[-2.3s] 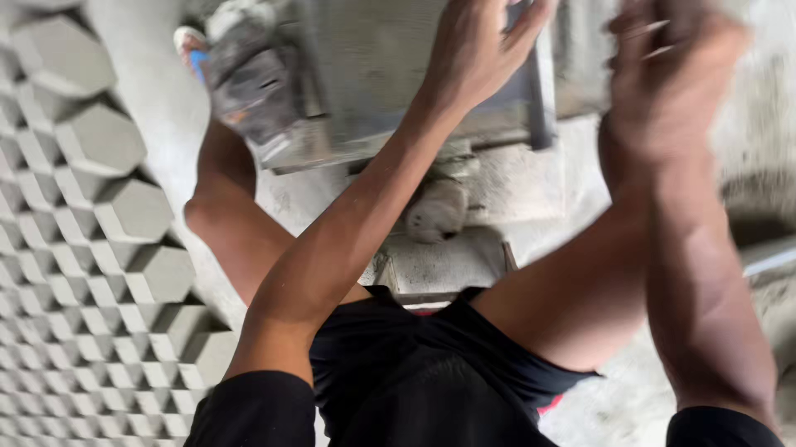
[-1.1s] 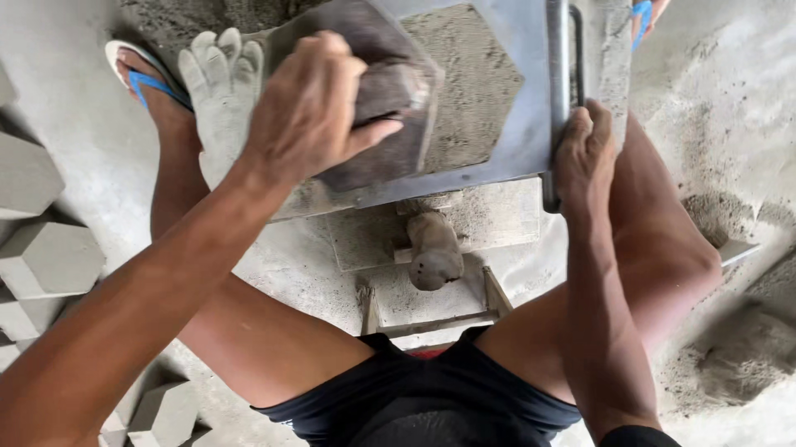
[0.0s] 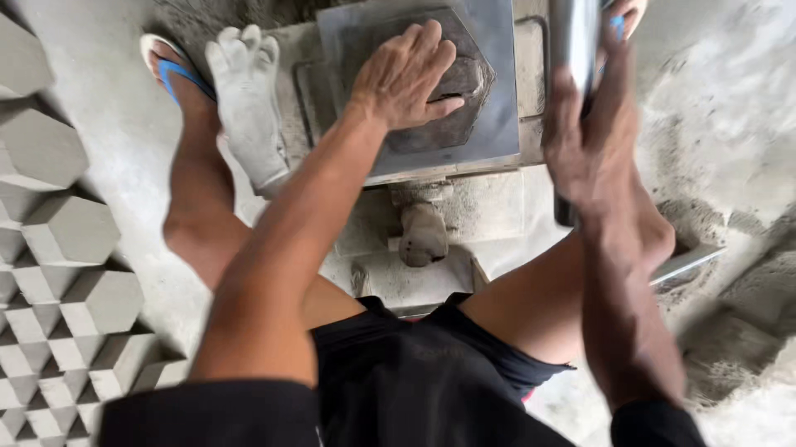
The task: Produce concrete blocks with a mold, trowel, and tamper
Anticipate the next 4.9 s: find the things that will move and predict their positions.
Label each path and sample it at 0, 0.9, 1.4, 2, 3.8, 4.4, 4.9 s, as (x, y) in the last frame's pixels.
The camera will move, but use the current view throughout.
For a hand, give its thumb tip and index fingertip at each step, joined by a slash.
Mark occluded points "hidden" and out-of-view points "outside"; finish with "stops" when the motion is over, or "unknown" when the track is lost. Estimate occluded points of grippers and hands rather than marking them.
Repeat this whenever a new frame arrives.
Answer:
steel hexagonal mold with handles: (423, 84) (423, 84) (423, 84) (423, 84) (413, 131) (439, 244) (435, 216)
dark hexagonal press lid: (429, 84) (415, 90) (415, 90) (415, 90) (407, 120) (441, 257) (437, 280)
steel pipe: (575, 81) (462, 96) (453, 142) (451, 166) (560, 138) stops
left hand: (462, 99)/(443, 50) (429, 162)/(370, 69) (422, 163)/(369, 69) (438, 155)/(373, 63) unknown
right hand: (572, 80)/(588, 41) (481, 107)/(447, 123) (434, 127)/(440, 160) (433, 146)/(444, 175) (517, 123)/(501, 120) (544, 212)/(535, 223) (496, 210)/(494, 207)

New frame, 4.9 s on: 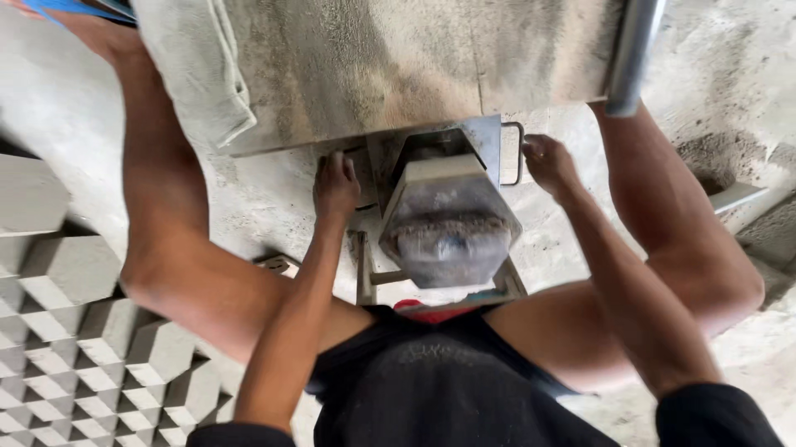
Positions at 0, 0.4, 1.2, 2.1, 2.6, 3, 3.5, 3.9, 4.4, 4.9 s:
steel hexagonal mold with handles: (448, 155) (422, 163) stops
dark hexagonal press lid: (448, 230) (458, 222) (205, 18) outside stops
hexagonal concrete block: (442, 176) (442, 176) (442, 176) (446, 188) (348, 123) hidden outside (95, 307) (125, 261) (125, 266)
left hand: (344, 157)/(344, 156) (464, 258)/(457, 204) (239, 59)/outside (332, 195)/(384, 186) (112, 184)/(225, 152) unknown
right hand: (522, 145)/(518, 140) (470, 262)/(469, 220) (227, 36)/outside (546, 143)/(505, 134) outside/(407, 1) unknown

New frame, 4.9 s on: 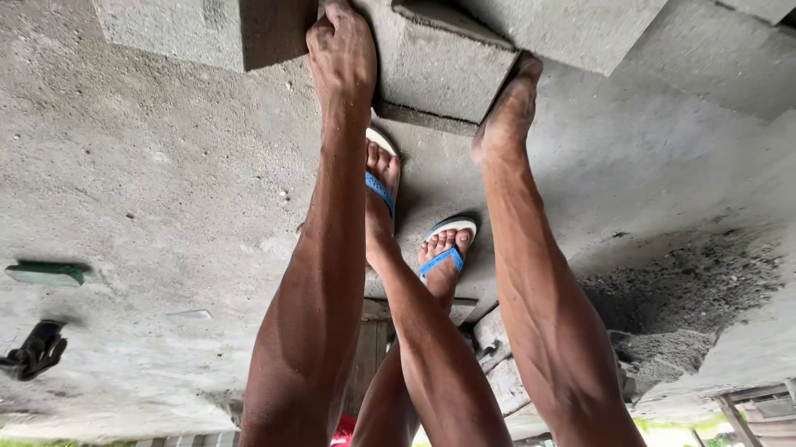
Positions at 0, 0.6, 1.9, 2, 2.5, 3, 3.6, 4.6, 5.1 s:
steel hexagonal mold with handles: (438, 409) (438, 409) (438, 409) (438, 409) (366, 361) outside outside outside outside
black hexagonal base plate: hidden (409, 161) outside stops
beige rectangular hand trowel: (599, 333) (599, 333) (599, 333) (599, 333) (599, 333) (599, 333) (599, 333) (599, 333) (582, 335)
gray metal hand trowel: (563, 426) (563, 426) (563, 426) (563, 426) (563, 426) (563, 426) (563, 426) (563, 426) (558, 388)
left hand: outside/(350, 23) (346, 146)/(343, 123) outside/(537, 438) (524, 445)/(536, 431) (396, 323)/(392, 315) outside outside outside (582, 367)/(616, 361)
right hand: (533, 59)/(502, 48) (473, 162)/(454, 142) outside outside (376, 379)/(369, 377) outside outside outside (555, 390)/(552, 388)

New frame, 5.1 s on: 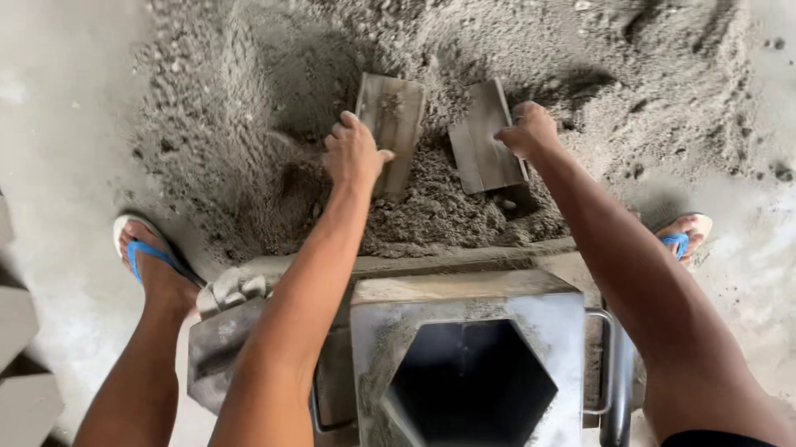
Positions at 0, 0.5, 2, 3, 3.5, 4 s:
beige rectangular hand trowel: (389, 130) (125, 188) (112, 266) (81, 260) (222, 87) (160, 310)
gray metal hand trowel: (485, 137) (350, 215) (136, 120) (153, 75) (216, 31) (222, 53)
left hand: (394, 153)/(350, 119) (108, 185)/(115, 186) outside (43, 289)/(55, 289) (235, 116)/(236, 113) (125, 297)/(126, 296)
right hand: (494, 138)/(514, 122) (408, 216)/(401, 212) (185, 120)/(149, 85) (176, 58)/(162, 27) (256, 2)/outside (262, 30)/(248, 13)

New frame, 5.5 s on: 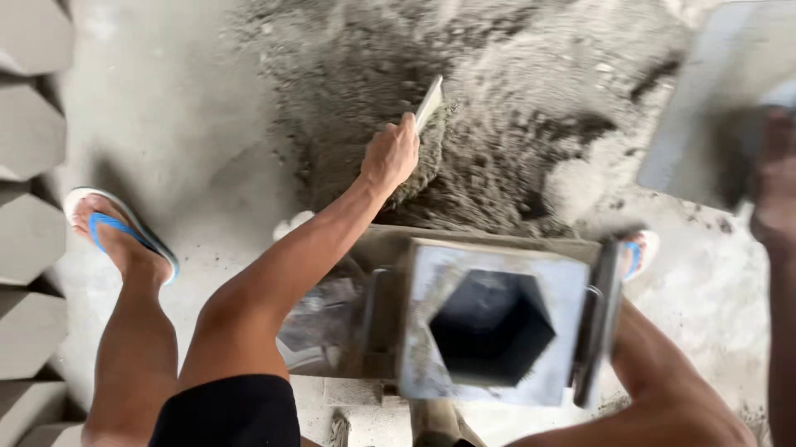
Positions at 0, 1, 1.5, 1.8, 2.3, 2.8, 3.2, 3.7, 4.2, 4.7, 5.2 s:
beige rectangular hand trowel: (427, 109) (418, 168) (461, 139) (472, 199) (462, 229) (469, 258) (496, 247) (386, 126) (392, 291) (453, 281) (499, 261)
gray metal hand trowel: (721, 106) (522, 168) (592, 163) (644, 240) (529, 275) (593, 345) (513, 397) (454, 221) (479, 225) (551, 306) outside
left hand: (417, 144)/(410, 130) (425, 178)/(420, 194) (473, 166)/(466, 187) (485, 238)/(479, 226) (448, 288)/(448, 254) (465, 342)/(455, 307) (477, 291)/(473, 258) (386, 143)/(375, 131) (405, 321)/(398, 316) (453, 368)/(444, 310) (466, 317)/(493, 281)
right hand: (787, 123)/(768, 126) (516, 177)/(506, 192) (581, 179)/(564, 187) (622, 255)/(613, 260) (558, 293)/(539, 281) (607, 400)/(615, 353) (565, 389)/(543, 362) (467, 218)/(472, 221) (504, 231)/(506, 236) (589, 370)/(570, 327) (598, 444)/outside

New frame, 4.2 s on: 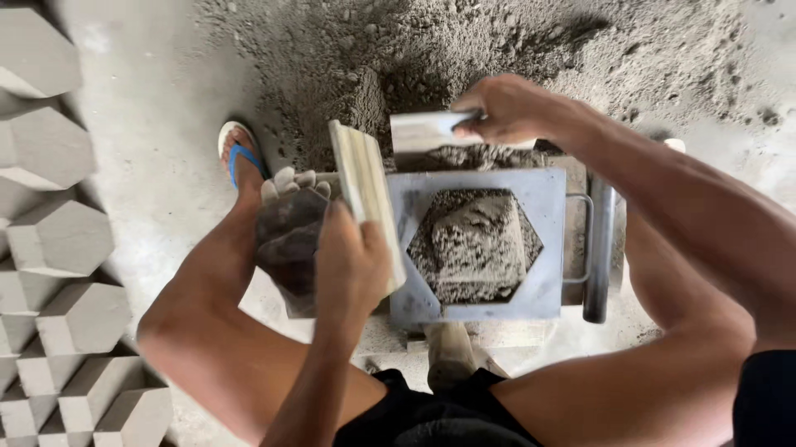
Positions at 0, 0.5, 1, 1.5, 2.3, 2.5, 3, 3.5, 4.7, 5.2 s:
steel pipe: (599, 246) (599, 246) (599, 246) (599, 246) (599, 246) (599, 246) (599, 246) (599, 246) outside (617, 391)
beige rectangular hand trowel: (367, 205) (425, 188) (468, 161) (333, 233) (419, 88) (419, 88) hidden hidden hidden hidden
gray metal hand trowel: (450, 134) (513, 186) (512, 348) (606, 290) (460, 58) (460, 58) hidden hidden hidden hidden
wooden hexagonal tamper: hidden hidden hidden hidden hidden outside (276, 438) outside hidden (482, 272)
left hand: (368, 217)/(365, 217) (426, 260)/(412, 209) (432, 210)/(454, 173) (331, 246)/(324, 228) (268, 149)/(252, 182) (167, 263)/(165, 263) (313, 409)/(289, 400) (170, 421)/(142, 408) unknown
right hand: (467, 129)/(470, 134) (555, 239)/(531, 200) (576, 311)/(544, 323) (616, 286)/(625, 288) (615, 190)/(613, 198) (422, 212)/(411, 201) outside/(180, 442) (547, 248)/(557, 236) (601, 252)/(621, 236) (615, 299)/(605, 315)

